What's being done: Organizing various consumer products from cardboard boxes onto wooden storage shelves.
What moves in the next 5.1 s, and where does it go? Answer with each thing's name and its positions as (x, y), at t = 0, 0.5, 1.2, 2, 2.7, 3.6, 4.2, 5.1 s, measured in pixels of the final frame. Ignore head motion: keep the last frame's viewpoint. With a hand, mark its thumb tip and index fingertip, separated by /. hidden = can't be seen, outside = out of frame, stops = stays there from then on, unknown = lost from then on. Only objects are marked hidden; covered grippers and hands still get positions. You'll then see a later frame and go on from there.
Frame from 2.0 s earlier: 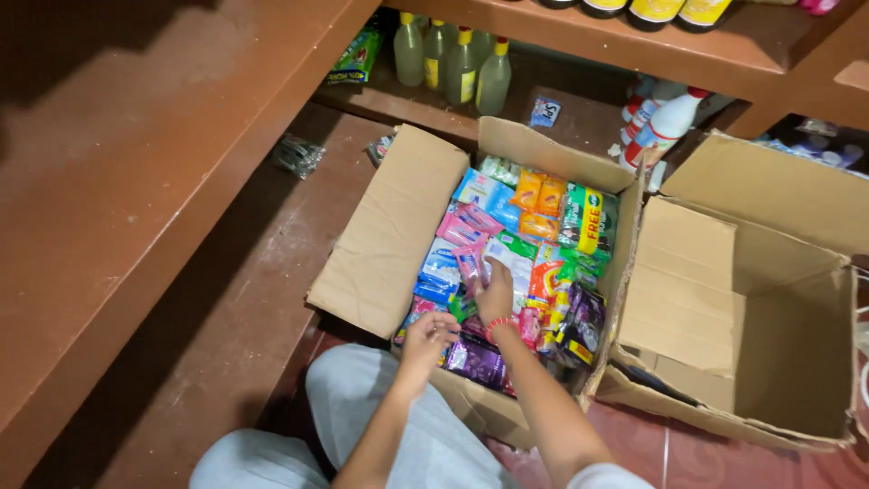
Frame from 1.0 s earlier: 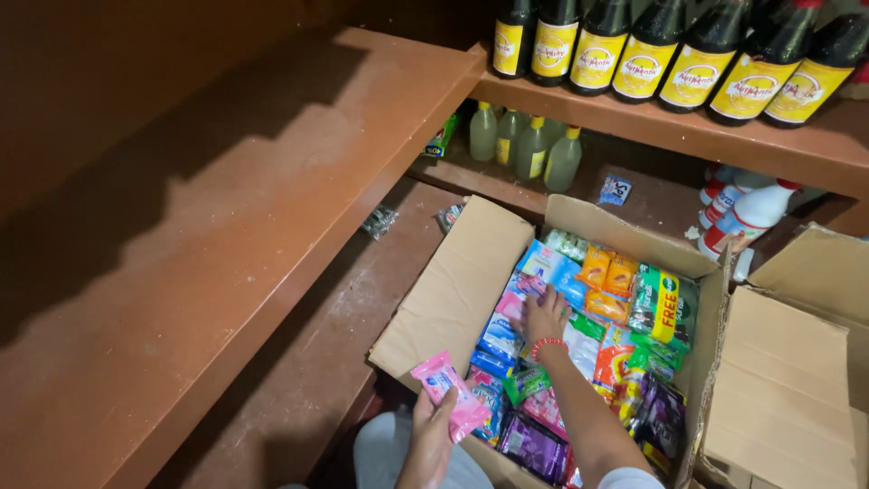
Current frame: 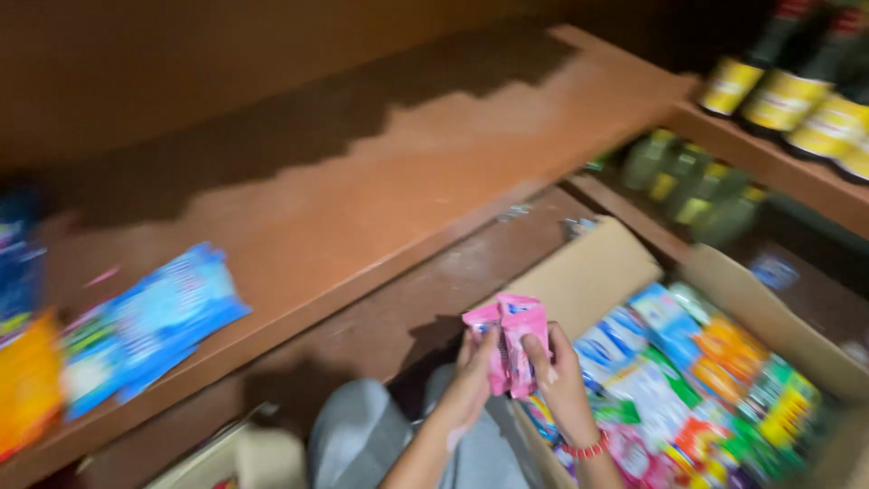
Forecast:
pink soap packet: (485, 340) (245, 404) outside outside outside (132, 338) (150, 369) (150, 369)
pink soap packet: (523, 340) (294, 409) outside outside hidden (40, 340) (40, 340) hidden
pink soap packet: (535, 340) (390, 379) (103, 319) (79, 317) (177, 365) stops
left hand: (488, 332)/(491, 318) (313, 394)/(277, 359) outside outside outside/(8, 284) (212, 372)/(154, 283) (220, 386)/(168, 275) (576, 433)/(590, 425)
right hand: (527, 338)/(525, 340) (387, 370)/(378, 344) (55, 304)/(85, 275) (35, 439)/(7, 368) (14, 323)/(15, 262) (218, 303)/(190, 263) (220, 326)/(210, 258) (679, 410)/(695, 407)

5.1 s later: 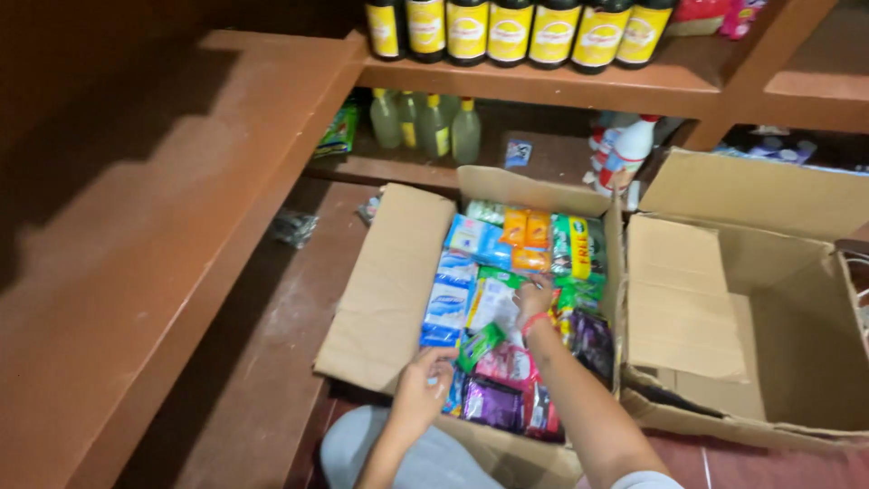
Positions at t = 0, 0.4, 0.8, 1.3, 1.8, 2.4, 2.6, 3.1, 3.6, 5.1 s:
orange soap packet: (531, 259) (517, 263) (434, 329) (448, 344) (435, 359) (428, 358) (423, 358) (397, 370) (348, 415) hidden
orange soap packet: (515, 227) (515, 227) (515, 227) (515, 227) (507, 227) (489, 261) (467, 270) (410, 377) (367, 402) hidden
orange soap packet: (539, 230) (539, 230) (539, 230) (539, 230) (533, 226) (505, 257) (475, 289) (423, 377) (450, 360) hidden
left hand: (450, 375)/(457, 359) (457, 369)/(463, 355) (446, 318)/(447, 313) (443, 324)/(444, 315) (428, 338)/(432, 332) (412, 338)/(430, 331) (405, 338)/(417, 331) (398, 350)/(412, 345) (351, 389)/(362, 364) unknown
right hand: (522, 283)/(530, 273) (526, 279)/(521, 255) (452, 329)/(431, 316) (462, 295)/(455, 301) (497, 260)/(494, 239) (494, 287)/(484, 269) (475, 296)/(471, 275) (437, 380)/(409, 346) (471, 357)/(454, 339) outside

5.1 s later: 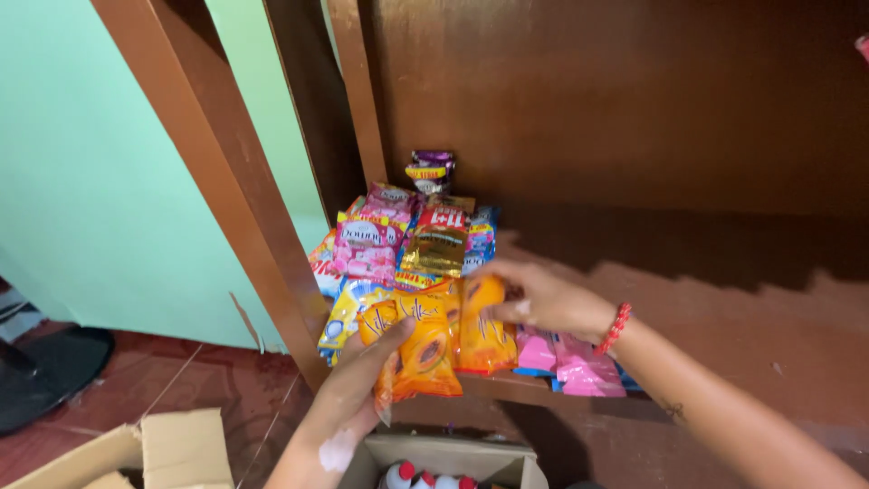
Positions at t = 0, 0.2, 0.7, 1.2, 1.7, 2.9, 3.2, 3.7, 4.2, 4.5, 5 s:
orange soap packet: (380, 340) (387, 326) (356, 284) (402, 262) (392, 295) (328, 308) stops
orange soap packet: (428, 344) (432, 333) (396, 293) (436, 307) (345, 315) stops
orange soap packet: (485, 323) (489, 326) (480, 324) (486, 332) (492, 328) (436, 334) stops
green soap packet: outside outside outside outside outside outside outside outside outside outside (393, 368)
left hand: (407, 320)/(415, 301) (415, 310)/(423, 291) (382, 266)/(401, 265) (426, 272)/(405, 255) (404, 270)/(386, 251) outside outside outside outside outside (352, 386)/(337, 323)
right hand: (487, 317)/(474, 285) (499, 322)/(490, 288) (475, 366)/(461, 310) (493, 368)/(473, 291) (493, 362)/(479, 310) outside outside outside outside outside (460, 449)/(453, 412)

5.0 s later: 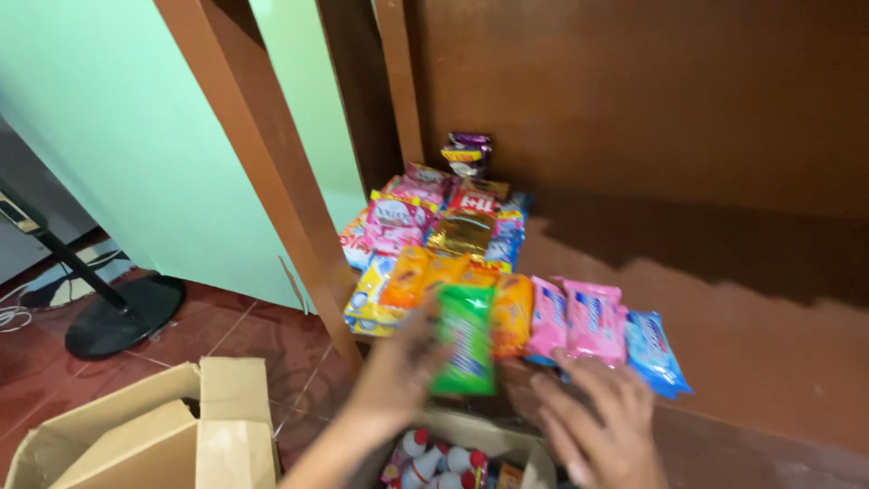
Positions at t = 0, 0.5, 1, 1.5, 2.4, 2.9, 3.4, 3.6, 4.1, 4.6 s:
green soap packet: (464, 340) (386, 271) (383, 268) hidden hidden hidden hidden hidden hidden hidden
left hand: (453, 349)/(438, 293) (360, 289)/(371, 247) (394, 294)/(398, 269) unknown
right hand: (547, 415)/(546, 382) (520, 369)/(508, 341) (453, 367)/(440, 332) outside outside outside outside outside outside outside

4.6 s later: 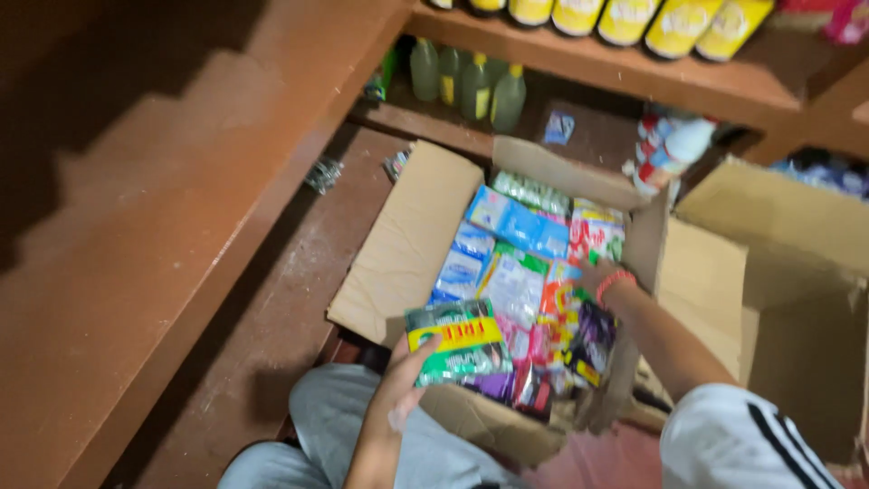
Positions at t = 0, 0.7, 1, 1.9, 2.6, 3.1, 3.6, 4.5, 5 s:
green soap packet: (587, 265) (464, 318) (297, 418) hidden hidden hidden hidden hidden hidden
green soap packet: (570, 292) (487, 320) (335, 401) hidden hidden hidden hidden hidden hidden
green Sunsilk sachet pack: (458, 341) outside outside hidden hidden hidden hidden hidden hidden
left hand: (437, 336)/(439, 320) (310, 485)/(305, 424) outside outside unknown
right hand: (583, 290)/(571, 287) (476, 313)/(478, 281) (313, 370)/(314, 351) unknown

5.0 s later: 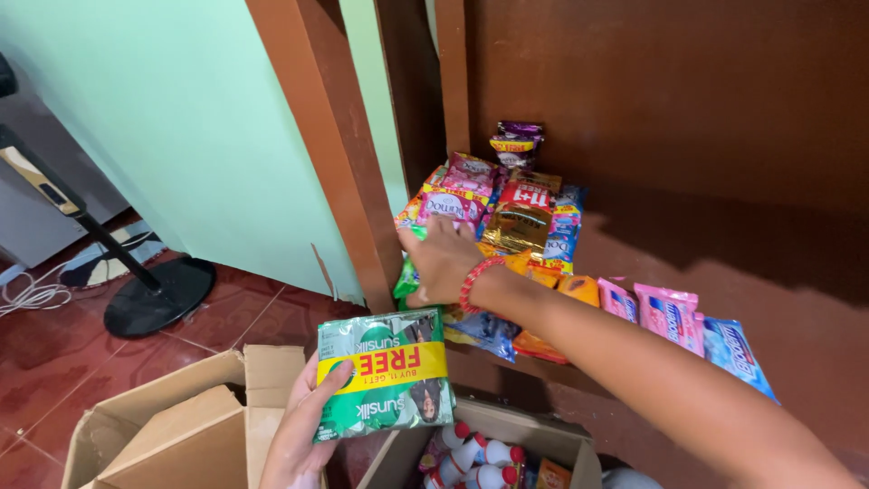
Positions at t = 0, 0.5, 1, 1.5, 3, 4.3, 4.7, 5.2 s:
green soap packet: (413, 251) (476, 234) (477, 260) (554, 312) (631, 322) (631, 322) (631, 322) hidden
green soap packet: (418, 235) (485, 220) (484, 244) (544, 270) (649, 315) (649, 315) (649, 315) hidden
green Sunsilk sachet pack: (383, 372) (391, 370) (394, 362) (429, 359) (546, 192) (501, 180) (501, 180) hidden
left hand: (348, 365)/(360, 339) (355, 362)/(367, 339) (359, 358)/(368, 337) (394, 352)/(402, 327) (508, 180)/(519, 178) (676, 270)/(688, 240) outside outside
right hand: (413, 307)/(409, 239) (465, 263)/(467, 206) (478, 297)/(465, 249) (539, 312)/(531, 252) (662, 222)/(647, 201) (757, 281)/(731, 273) outside outside

